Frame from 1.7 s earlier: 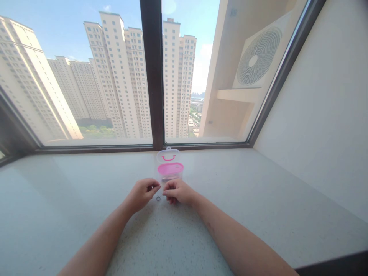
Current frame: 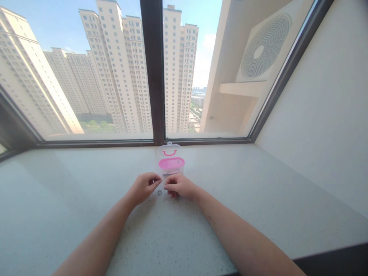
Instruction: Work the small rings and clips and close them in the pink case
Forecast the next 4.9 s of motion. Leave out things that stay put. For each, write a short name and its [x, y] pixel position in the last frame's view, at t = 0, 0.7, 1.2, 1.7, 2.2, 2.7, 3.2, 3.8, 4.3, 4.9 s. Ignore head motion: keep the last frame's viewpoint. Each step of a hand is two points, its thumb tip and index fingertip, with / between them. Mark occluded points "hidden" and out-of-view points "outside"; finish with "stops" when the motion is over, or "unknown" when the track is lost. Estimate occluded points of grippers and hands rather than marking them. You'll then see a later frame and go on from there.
tiny thin silver clip: [164, 188] [164, 187] [165, 185] [179, 166] [172, 173] [167, 175] [166, 177] [163, 182] stops
left hand: [161, 181]/[161, 184] [152, 172]/[152, 175] [148, 170]/[148, 172] [146, 167]/[146, 168] [150, 168]/[150, 171] [157, 175]/[157, 178] [156, 174]/[156, 177] [155, 175]/[155, 178] [158, 176]/[158, 180] [159, 177]/[159, 180]
right hand: [164, 189]/[167, 189] [164, 189]/[167, 189] [165, 185]/[168, 186] [180, 167]/[179, 169] [173, 173]/[173, 177] [169, 178]/[170, 180] [167, 180]/[168, 182] [165, 184]/[165, 186] stops

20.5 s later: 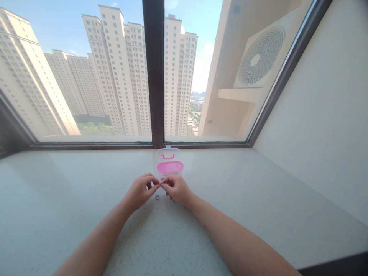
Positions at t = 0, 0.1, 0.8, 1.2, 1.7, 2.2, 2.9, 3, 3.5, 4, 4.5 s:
tiny thin silver clip: [160, 184] [160, 184] [161, 184] [160, 183] [162, 180] [164, 180] [156, 166] [159, 164] [163, 164] hidden hidden
left hand: [159, 185]/[160, 188] [159, 185]/[160, 187] [160, 185]/[160, 187] [159, 184]/[160, 185] [161, 184]/[165, 180] [162, 183]/[165, 180] [156, 167]/[155, 164] [159, 164]/[157, 162] [164, 164]/[163, 164] [163, 162]/[163, 161] [141, 180]/[141, 178]
right hand: [162, 185]/[161, 187] [161, 185]/[161, 187] [162, 185]/[159, 189] [164, 186]/[159, 187] [163, 179]/[161, 182] [164, 179]/[165, 184] [165, 175]/[161, 180] [165, 176]/[161, 181] [164, 178]/[160, 182] [164, 179]/[161, 184] [159, 196]/[155, 192]

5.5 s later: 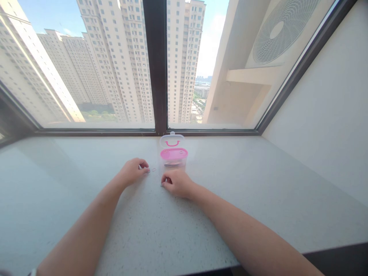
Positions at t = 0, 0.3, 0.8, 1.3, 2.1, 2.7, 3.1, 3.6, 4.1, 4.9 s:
small dark metal ring: [162, 185] [162, 179] [164, 176] [166, 176] [164, 179] [165, 179] [166, 181] [166, 178] [166, 174] [166, 174]
small dark metal ring: [148, 171] [147, 169] [157, 170] [164, 176] [163, 178] [164, 179] [164, 181] [164, 178] stops
left hand: [148, 169]/[148, 170] [147, 168]/[147, 170] [158, 171]/[158, 171] [164, 177]/[164, 178] [164, 178]/[165, 180] [164, 180]/[164, 183] [164, 182]/[163, 185] [165, 178]/[162, 182] [164, 172]/[162, 175] [166, 176]/[162, 179]
right hand: [164, 184]/[162, 185] [164, 179]/[163, 179] [166, 178]/[166, 176] [166, 175]/[168, 174] [165, 181]/[166, 185] [167, 182]/[167, 186] [167, 182]/[167, 186] [167, 178]/[167, 182] [168, 172]/[167, 176] [169, 173]/[168, 176]

